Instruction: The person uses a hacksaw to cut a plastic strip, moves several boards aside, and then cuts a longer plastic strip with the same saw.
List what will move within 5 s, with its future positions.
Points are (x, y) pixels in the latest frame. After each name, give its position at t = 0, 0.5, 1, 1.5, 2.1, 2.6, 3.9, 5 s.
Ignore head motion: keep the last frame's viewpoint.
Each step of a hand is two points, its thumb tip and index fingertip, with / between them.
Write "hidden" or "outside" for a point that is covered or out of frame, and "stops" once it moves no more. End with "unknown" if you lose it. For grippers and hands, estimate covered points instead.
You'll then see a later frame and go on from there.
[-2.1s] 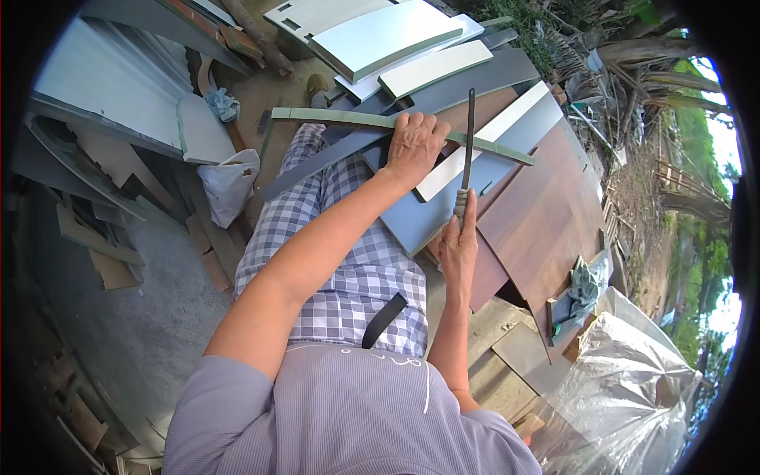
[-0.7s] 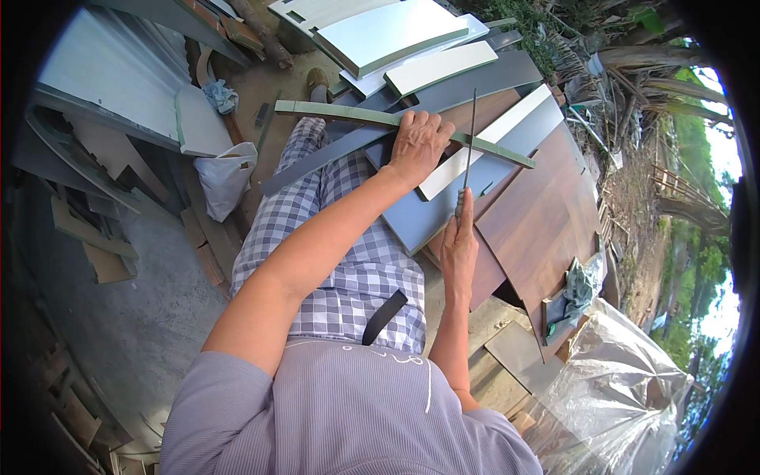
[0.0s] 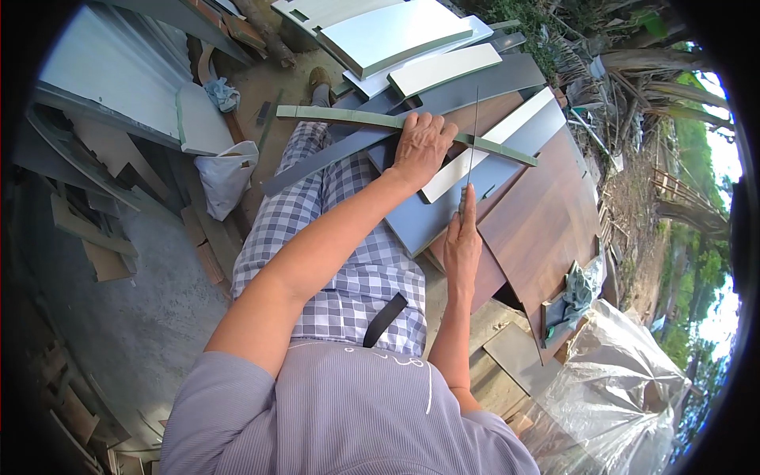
hacksaw blade with wrapped handle: (470, 164) (470, 173) (471, 165) (473, 151) (473, 148) (472, 157) (474, 142) (475, 162)
right hand: (457, 215)/(474, 186) (453, 230)/(467, 201) (457, 216)/(472, 187) (458, 202)/(474, 173) (461, 197)/(477, 168) (458, 207)/(474, 178) (461, 191)/(478, 162) (458, 213)/(478, 188)

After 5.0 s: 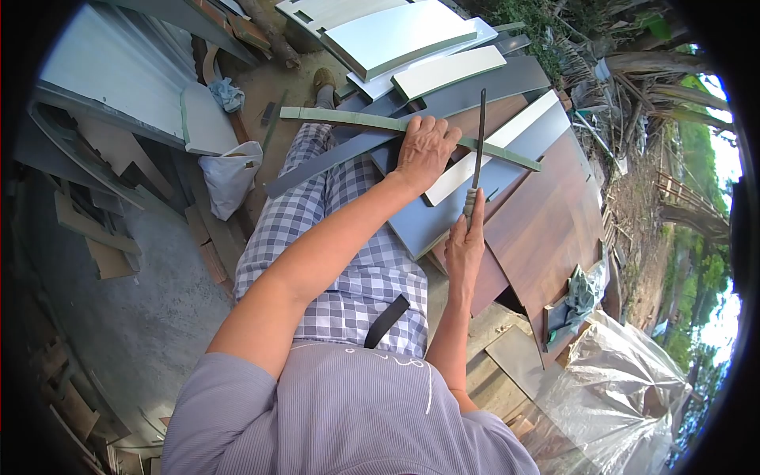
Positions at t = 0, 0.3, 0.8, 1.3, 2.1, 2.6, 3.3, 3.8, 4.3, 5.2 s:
right hand: (461, 217)/(481, 191) (466, 205)/(485, 179) (467, 215)/(484, 191) (466, 225)/(484, 202) (469, 197)/(486, 177) (470, 212)/(487, 190) (468, 218)/(486, 194) (469, 202)/(487, 181) (470, 193)/(488, 173) (463, 221)/(481, 200)

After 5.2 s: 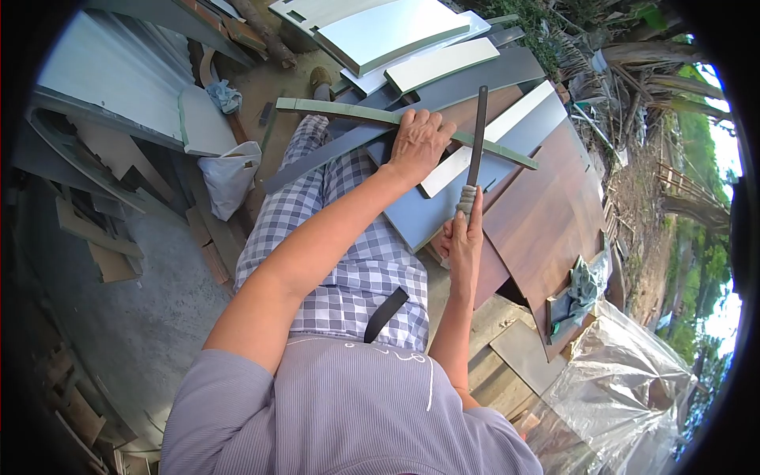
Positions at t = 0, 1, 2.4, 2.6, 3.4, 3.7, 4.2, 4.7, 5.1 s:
hacksaw blade with wrapped handle: (474, 166) (475, 157) (472, 185) (471, 184) (473, 165) (473, 152) (475, 134) (470, 173) (469, 172)
right hand: (459, 212)/(478, 191) (459, 198)/(480, 179) (456, 240)/(476, 213) (457, 239)/(476, 211) (458, 218)/(479, 191) (459, 204)/(476, 176) (465, 184)/(481, 157) (456, 230)/(473, 201) (453, 231)/(471, 202)

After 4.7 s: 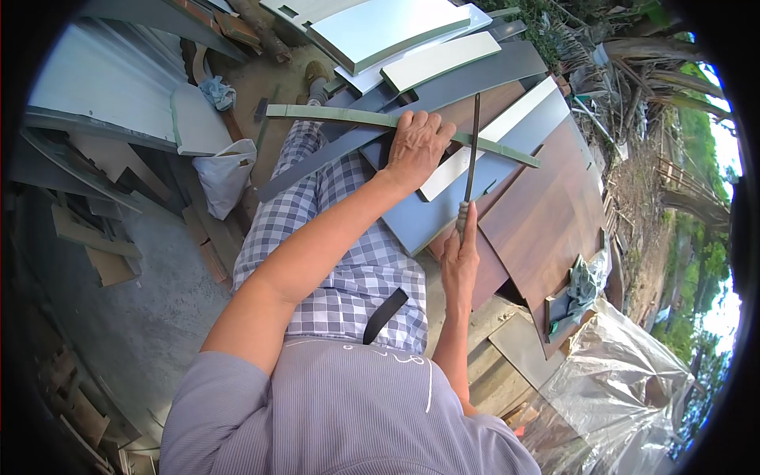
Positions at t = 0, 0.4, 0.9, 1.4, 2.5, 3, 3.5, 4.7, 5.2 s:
hacksaw blade with wrapped handle: (470, 176) (469, 175) (475, 135) (513, 189) (467, 191) (467, 177) (470, 152) (445, 202) (449, 159)
long green plastic strip: (406, 123) (405, 124) (404, 124) (426, 123) (443, 130) stops
left hand: (444, 140)/(446, 131) (442, 141)/(447, 133) (439, 139)/(446, 134) (462, 140)/(467, 130) (437, 138)/(442, 126) (436, 139)/(443, 124) (435, 139)/(439, 127) (416, 141)/(420, 125) (423, 140)/(424, 128)
right hand: (455, 234)/(473, 205) (452, 236)/(471, 206) (463, 187)/(481, 157) (476, 247)/(507, 231) (449, 250)/(468, 223) (451, 237)/(471, 208) (458, 208)/(476, 178) (426, 267)/(449, 239) (439, 220)/(456, 189)

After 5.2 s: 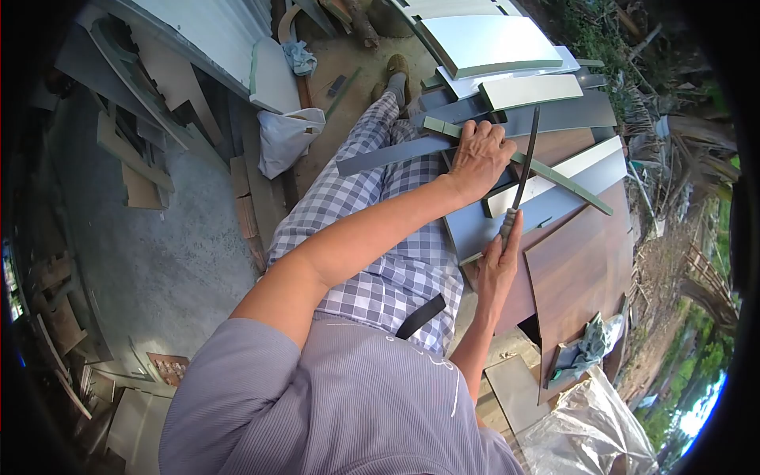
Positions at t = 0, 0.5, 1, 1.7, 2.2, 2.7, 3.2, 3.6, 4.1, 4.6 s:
hacksaw blade with wrapped handle: (522, 184) (521, 183) (515, 205) (517, 195) (519, 202) (525, 185) (531, 172) (535, 198) (535, 204) (548, 179)
long green plastic strip: (522, 159) (524, 159) (525, 161) (527, 162) (528, 173) (530, 172) (531, 172) (533, 198) (547, 174) (547, 175)
right hand: (498, 238)/(521, 214) (500, 233)/(522, 208) (486, 260)/(511, 234) (491, 250)/(514, 224) (493, 254)/(517, 230) (499, 236)/(521, 211) (512, 222)/(532, 196) (508, 247)/(532, 225) (507, 253)/(532, 231) (523, 223)/(546, 200)

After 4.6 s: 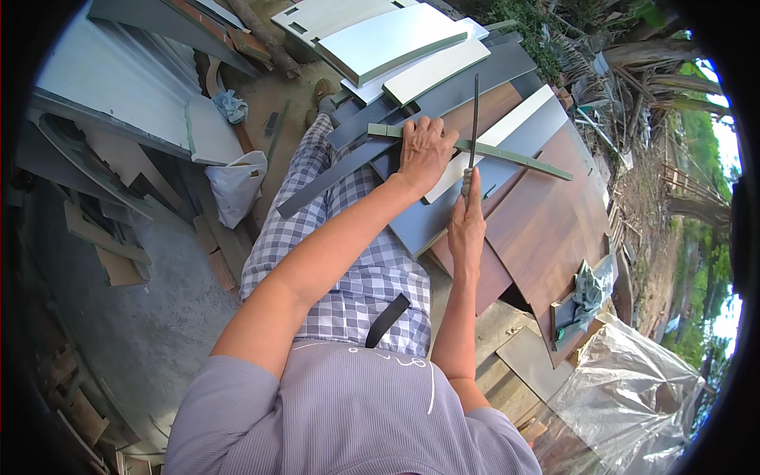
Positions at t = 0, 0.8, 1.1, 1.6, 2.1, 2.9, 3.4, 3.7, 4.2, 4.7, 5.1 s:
hacksaw blade with wrapped handle: (473, 150) (458, 188) (480, 199) (476, 206) (476, 170) (475, 164) (475, 142) (475, 188) (475, 155) (474, 146) (473, 204)
long green plastic strip: (473, 146) (470, 145) (487, 156) (488, 156) (492, 157) stops
left hand: (453, 148)/(451, 142) (424, 146)/(428, 131) (455, 156)/(457, 148) stops
right hand: (460, 200)/(478, 170) (440, 249)/(461, 223) (459, 257)/(480, 232) (462, 264)/(480, 238) (466, 221)/(482, 193) (468, 214)/(485, 184) (471, 192)/(483, 163) (465, 248)/(477, 219) (469, 206)/(484, 177) (467, 195)/(480, 167) (463, 263)/(479, 235)

